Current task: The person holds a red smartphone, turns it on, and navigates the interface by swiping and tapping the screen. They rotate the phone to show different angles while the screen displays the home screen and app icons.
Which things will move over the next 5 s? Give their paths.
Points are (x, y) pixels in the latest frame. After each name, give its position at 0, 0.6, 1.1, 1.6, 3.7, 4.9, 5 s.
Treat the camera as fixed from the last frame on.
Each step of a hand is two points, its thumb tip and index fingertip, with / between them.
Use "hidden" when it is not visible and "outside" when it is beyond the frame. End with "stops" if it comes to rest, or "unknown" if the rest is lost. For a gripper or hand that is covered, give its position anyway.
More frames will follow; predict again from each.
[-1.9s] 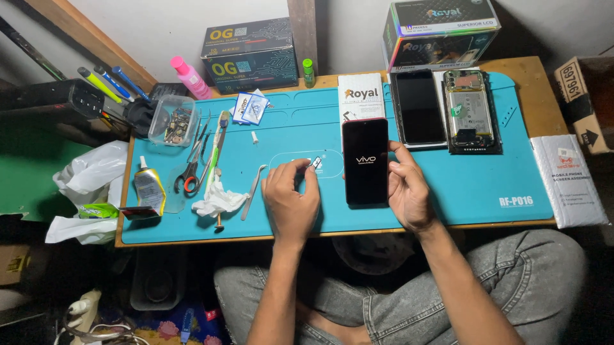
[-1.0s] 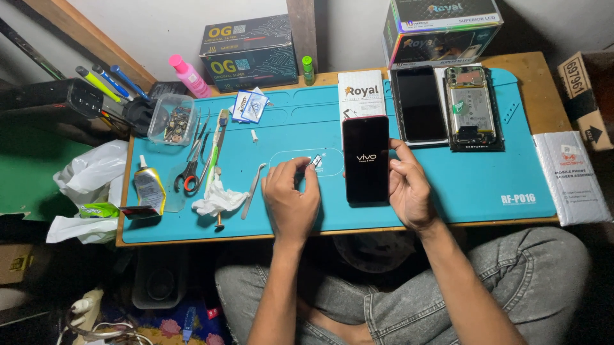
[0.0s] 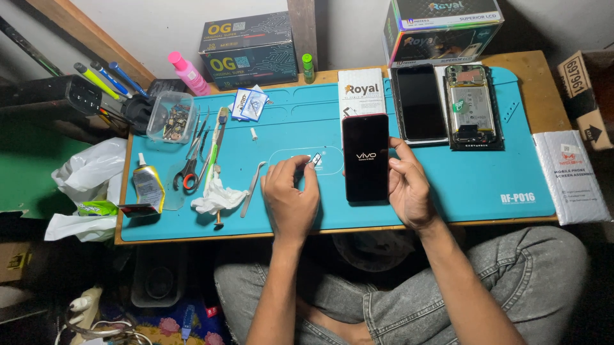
left hand: (308, 165)/(311, 159) (303, 164)/(308, 159) (305, 164)/(309, 159) (307, 165)/(310, 159) (326, 245)/(329, 246) (312, 159)/(323, 158) (306, 158)/(318, 159)

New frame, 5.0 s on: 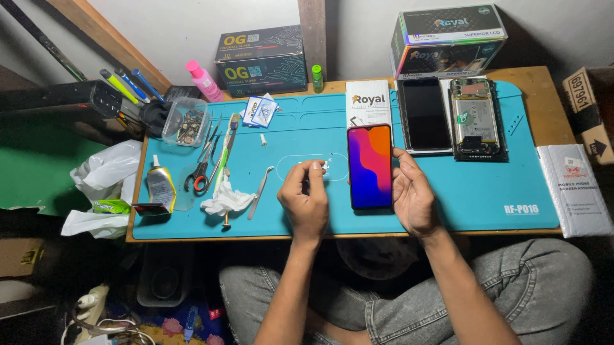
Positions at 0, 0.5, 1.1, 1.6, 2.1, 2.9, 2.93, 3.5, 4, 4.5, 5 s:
left hand: (314, 163)/(325, 165) (328, 165)/(331, 165) (344, 176)/(350, 161) (347, 178)/(351, 163) (349, 178)/(352, 164) (349, 178)/(352, 165) (349, 178)/(352, 165) (351, 179)/(353, 164) (320, 223)/(303, 198) unknown
right hand: (407, 164)/(386, 148) (405, 163)/(386, 146) (393, 174)/(381, 148) (389, 178)/(383, 151) stops

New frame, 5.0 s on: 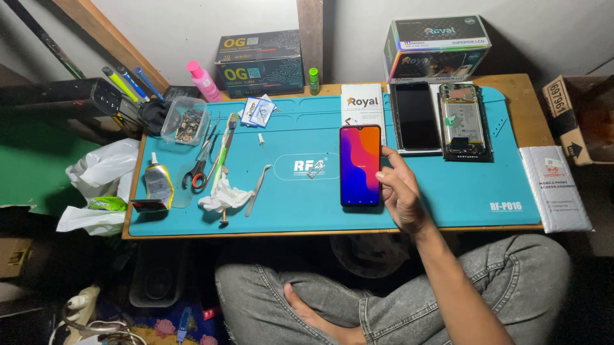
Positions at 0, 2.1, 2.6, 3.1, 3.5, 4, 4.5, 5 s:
red smartphone: (361, 166) (360, 166) (360, 163) (359, 163) (359, 160) (374, 158) stops
right hand: (378, 175)/(372, 151) (377, 173)/(370, 146) (377, 171)/(371, 146) (379, 170)/(372, 146) (379, 170)/(372, 143) (398, 150)/(364, 144) stops

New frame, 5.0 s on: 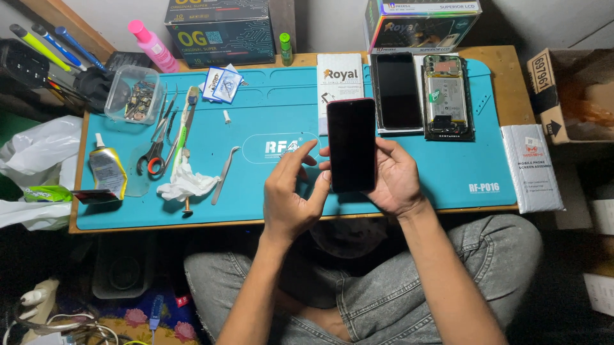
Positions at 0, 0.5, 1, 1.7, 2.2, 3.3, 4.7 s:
left hand: (325, 172)/(317, 144) (324, 172)/(318, 144) (324, 172)/(318, 145) (353, 204)/(362, 179) (333, 179)/(328, 142) (326, 181)/(330, 148) (318, 174)/(320, 144)

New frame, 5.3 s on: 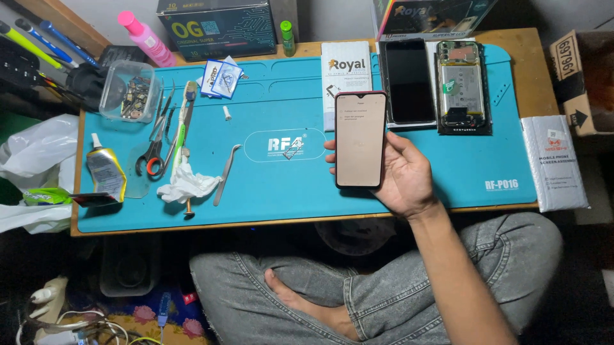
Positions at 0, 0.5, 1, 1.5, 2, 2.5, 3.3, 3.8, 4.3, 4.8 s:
left hand: (291, 321)/(306, 267) (308, 193)/(325, 175) (302, 150)/(308, 143) (334, 164)/(313, 129) (372, 185)/(327, 122) (362, 183)/(329, 122) (374, 187)/(332, 122) (373, 187)/(330, 121) (356, 173)/(318, 119) (329, 161)/(296, 118)
right hand: (391, 130)/(348, 123) (388, 133)/(350, 123) (382, 137)/(346, 124) (388, 130)/(352, 123) (385, 135)/(350, 128) (383, 134)/(348, 128) (384, 132)/(354, 132) (385, 131)/(353, 131) (379, 136)/(341, 126) (346, 167)/(351, 125)

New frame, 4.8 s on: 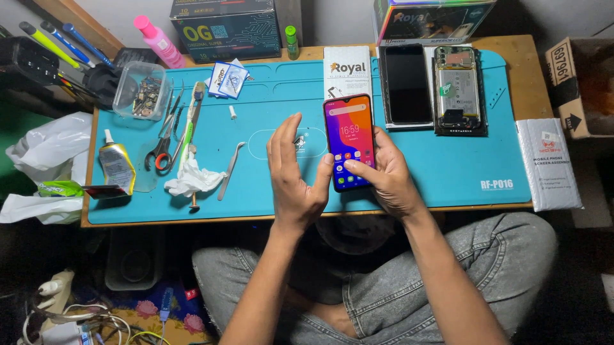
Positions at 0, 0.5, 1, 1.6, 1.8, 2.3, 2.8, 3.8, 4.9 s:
small SIM card tray: (300, 143) (300, 143) (300, 143) (300, 143) (300, 143) (300, 143) (290, 150) (340, 160) (330, 150)
left hand: (329, 156)/(298, 115) (322, 155)/(301, 118) (318, 153)/(303, 119) (314, 152)/(304, 120) (312, 150)/(303, 120) (269, 147)/(277, 131) (291, 152)/(287, 143) (345, 164)/(335, 164) (245, 75)/(250, 74)
right hand: (345, 163)/(351, 124) (366, 154)/(357, 123) (344, 160)/(349, 121) (359, 158)/(354, 123) (345, 161)/(349, 122) (366, 157)/(352, 117) (368, 156)/(357, 115) (346, 159)/(345, 153) (332, 160)/(331, 158)

